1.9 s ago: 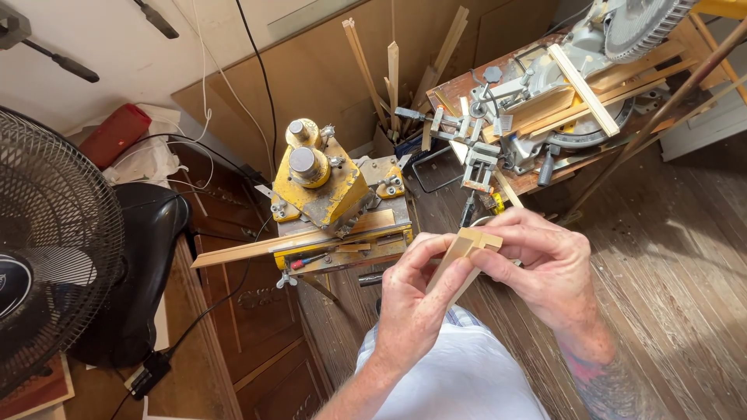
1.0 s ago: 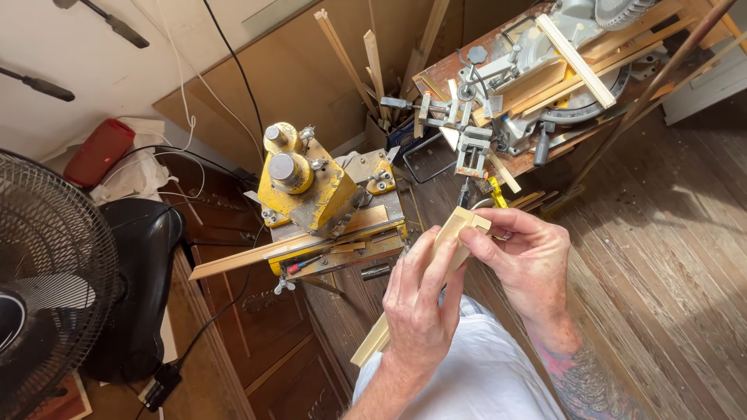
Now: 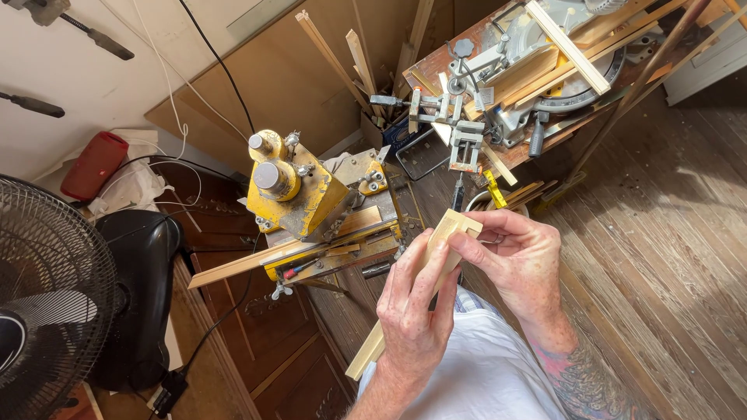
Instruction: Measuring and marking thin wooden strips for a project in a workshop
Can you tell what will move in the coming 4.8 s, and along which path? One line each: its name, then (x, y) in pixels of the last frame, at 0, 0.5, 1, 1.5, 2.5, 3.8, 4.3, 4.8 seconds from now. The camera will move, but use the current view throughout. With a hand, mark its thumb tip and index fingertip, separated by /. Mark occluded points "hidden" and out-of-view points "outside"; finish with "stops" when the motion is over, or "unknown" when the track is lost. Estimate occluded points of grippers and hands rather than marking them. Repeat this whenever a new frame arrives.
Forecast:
longer pale wooden strip: (403, 296) (397, 304) (396, 304) (397, 303) (395, 309) stops
shorter pale wooden strip: (423, 286) (415, 293) (417, 293) (416, 293) (417, 299) (420, 300) (414, 301) (410, 304)
left hand: (449, 267)/(445, 245) (452, 278)/(445, 252) (445, 275)/(445, 252) (442, 276)/(444, 253) (450, 282)/(448, 261) (452, 287)/(447, 269) (450, 283)/(445, 262) (448, 284)/(443, 262)
right hand: (453, 240)/(461, 218) (459, 252)/(481, 231) (453, 250)/(461, 223) (454, 251)/(461, 225) (459, 260)/(483, 232) (459, 268)/(473, 231) (456, 259)/(486, 246) (451, 259)/(466, 242)

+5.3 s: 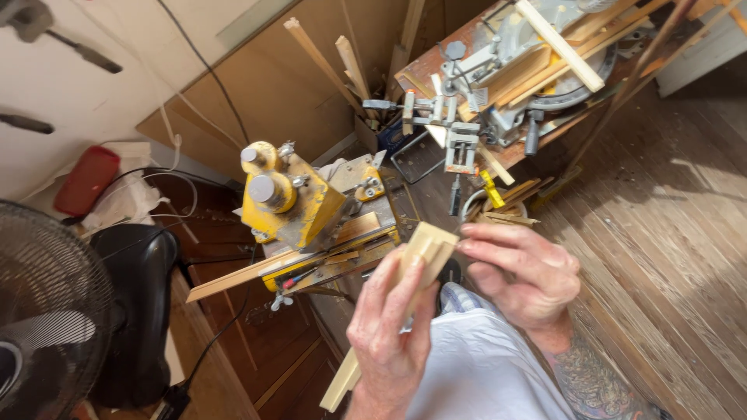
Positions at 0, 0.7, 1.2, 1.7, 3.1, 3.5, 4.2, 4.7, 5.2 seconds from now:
longer pale wooden strip: (378, 317) (420, 274) (406, 252) (390, 291) (387, 325) (380, 299) (364, 260) (338, 268) (345, 286)
shorter pale wooden strip: (394, 315) (432, 272) (422, 246) (413, 288) (410, 317) (390, 281) (349, 245) (322, 261) (338, 269)
yellow spring clamp: (491, 190) (484, 186) (492, 206) (497, 225) (482, 237) (418, 178) (237, 189) (192, 245) (201, 241)
left hand: (429, 285)/(418, 262) (441, 282)/(434, 254) (447, 230)/(440, 224) (448, 257)/(443, 266) (442, 280)/(440, 287) (422, 249)/(401, 258) (314, 226)/(305, 236) (277, 248)/(269, 259) (294, 281)/(272, 260)
right hand: (472, 261)/(467, 241) (472, 203)/(490, 195) (487, 218)/(496, 224) (505, 219)/(517, 216) (505, 239)/(488, 216) (495, 216)/(498, 188) (397, 286)/(391, 258) (385, 278)/(379, 260) (403, 304)/(396, 269)

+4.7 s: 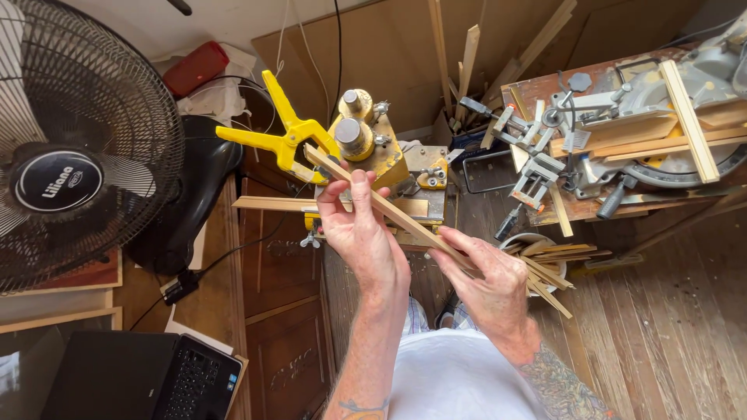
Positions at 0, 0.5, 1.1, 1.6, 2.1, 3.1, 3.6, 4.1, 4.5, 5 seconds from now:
longer pale wooden strip: (399, 219) (397, 239) (396, 247) (369, 239) (366, 245) (413, 290) (376, 284) (274, 293) (271, 275) (259, 242)
shorter pale wooden strip: (389, 208) (398, 221) (394, 224) (362, 213) (360, 219) (429, 281) (392, 275) (273, 275) (267, 258) (256, 219)
yellow spring clamp: (294, 140) (302, 141) (306, 138) (246, 134) (242, 143) (450, 189) (396, 171) (185, 207) (179, 196) (146, 149)
red and blue craft knife: (331, 230) (331, 230) (331, 230) (331, 230) (331, 230) (331, 230) (331, 230) (331, 230) (330, 227) (388, 281)
left hand: (359, 177)/(346, 184) (363, 209)/(347, 186) (362, 219)/(377, 200) (326, 204)/(338, 199) (325, 211)/(338, 199) (417, 287)/(428, 287) (379, 277)/(386, 286) (241, 260)/(253, 249) (228, 238)/(238, 228) (220, 208)/(232, 194)
right hand: (433, 251)/(438, 230) (439, 281)/(445, 249) (430, 288)/(437, 255) (430, 301)/(446, 269) (434, 300)/(449, 280) (466, 241)/(427, 220) (494, 235)/(497, 220) (366, 255)/(368, 254) (344, 233)/(345, 233) (374, 264)/(364, 261)

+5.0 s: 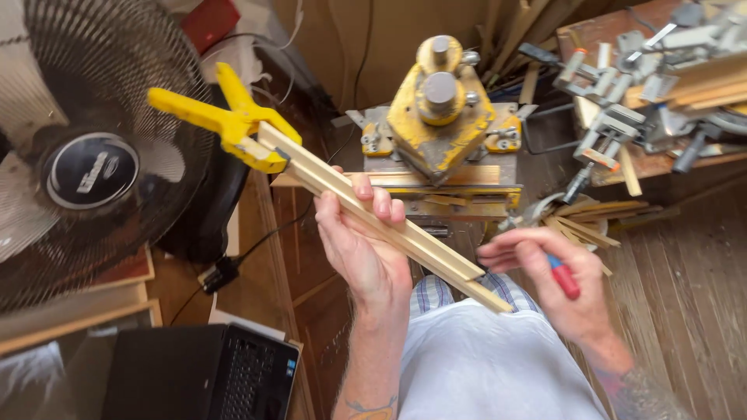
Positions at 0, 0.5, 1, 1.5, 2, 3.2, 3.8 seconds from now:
longer pale wooden strip: (379, 230) (398, 221) (408, 221) (414, 214) (416, 208) (411, 206) (409, 206)
shorter pale wooden strip: (372, 203) (390, 192) (400, 191) (406, 184) (408, 176) (397, 178) (395, 178)
yellow spring clamp: (239, 125) (244, 108) (259, 105) (270, 101) (264, 80) (245, 84) (240, 83)
red and blue craft knife: (556, 268) (547, 295) (557, 290) (562, 285) (573, 284) (588, 295) (584, 288)
left hand: (330, 193)/(339, 175) (353, 190)/(367, 173) (363, 188)/(375, 169) (369, 182)/(378, 161) (384, 203)/(437, 175) (377, 198)/(429, 192) (379, 201)/(432, 193)
right hand: (516, 247)/(495, 243) (482, 276)/(483, 266) (488, 273)/(489, 269) (491, 268)/(490, 260) (497, 266)/(495, 259) (496, 270)/(506, 257) (495, 265)/(505, 256)

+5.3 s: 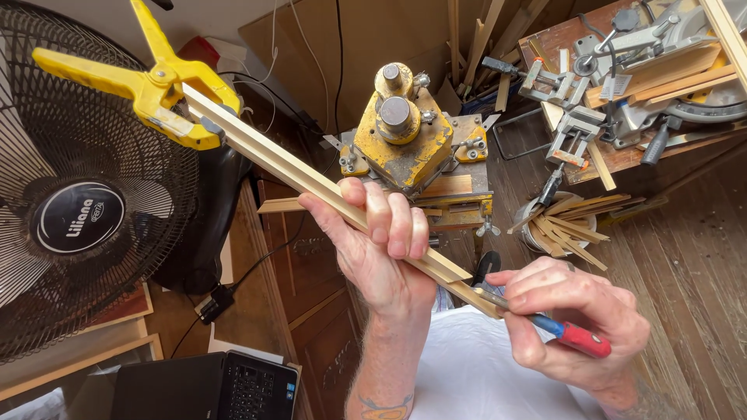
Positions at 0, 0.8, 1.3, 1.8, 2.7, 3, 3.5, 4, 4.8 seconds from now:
longer pale wooden strip: (353, 217) (351, 216) (354, 216) (355, 216) (384, 254) (348, 283) (333, 319) (333, 317) (396, 311)
shorter pale wooden strip: (333, 190) (328, 190) (331, 191) (330, 192) (397, 244) (362, 274) (345, 307) (346, 306) (412, 308)
yellow spring clamp: (159, 89) (149, 86) (153, 88) (158, 90) (397, 139) (346, 187) (333, 226) (347, 220) (489, 279)
red and blue craft knife: (553, 328) (533, 321) (532, 317) (539, 311) (551, 170) (446, 226) (370, 222) stops
left hand: (306, 202)/(360, 206) (304, 206)/(365, 209) (306, 205)/(365, 209) (305, 204)/(362, 209) (385, 250)/(408, 268) (353, 282)/(376, 299) (336, 313)/(359, 332) (336, 303)/(354, 328) (424, 307)/(402, 323)
right hand: (497, 308)/(517, 308) (484, 301)/(498, 300) (481, 299)/(496, 299) (488, 288)/(501, 290) (530, 185)/(518, 166) (455, 238)/(441, 223) (387, 228)/(375, 227) (385, 243)/(373, 234) (485, 287)/(498, 266)

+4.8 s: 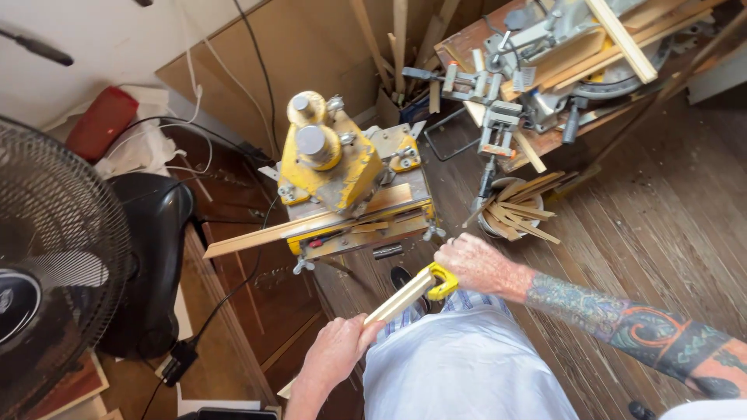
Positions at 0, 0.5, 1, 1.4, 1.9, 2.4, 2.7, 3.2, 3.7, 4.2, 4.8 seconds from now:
longer pale wooden strip: (356, 333) (472, 194) (494, 186) (482, 195) (474, 209) (476, 208) (480, 210) (478, 225) (487, 220) (485, 217) (484, 245)
shorter pale wooden strip: (372, 325) (484, 185) (530, 146) (530, 132) (500, 114) stops
yellow spring clamp: (442, 281) (525, 237) (596, 179) (580, 154) (542, 135) (580, 155) (543, 187) (519, 181) (513, 172) (526, 175) (526, 175)
left hand: (383, 323)/(364, 344) (488, 189)/(495, 189) (507, 171)/(510, 174) (505, 188)/(503, 188) (495, 201)/(494, 204) (498, 202)/(496, 206) (502, 207)/(501, 211) (497, 220)/(499, 227) (505, 221)/(493, 227) (495, 216)/(489, 213) (498, 250)/(483, 245)
right hand: (440, 289)/(448, 266) (487, 248)/(493, 238) (558, 192)/(562, 186) (549, 163)/(553, 160) (519, 143)/(521, 145) (560, 164)/(556, 170) (530, 201)/(535, 209) (513, 189)/(520, 200) (505, 182)/(513, 186) (540, 212)/(535, 210) (537, 172)/(542, 163)

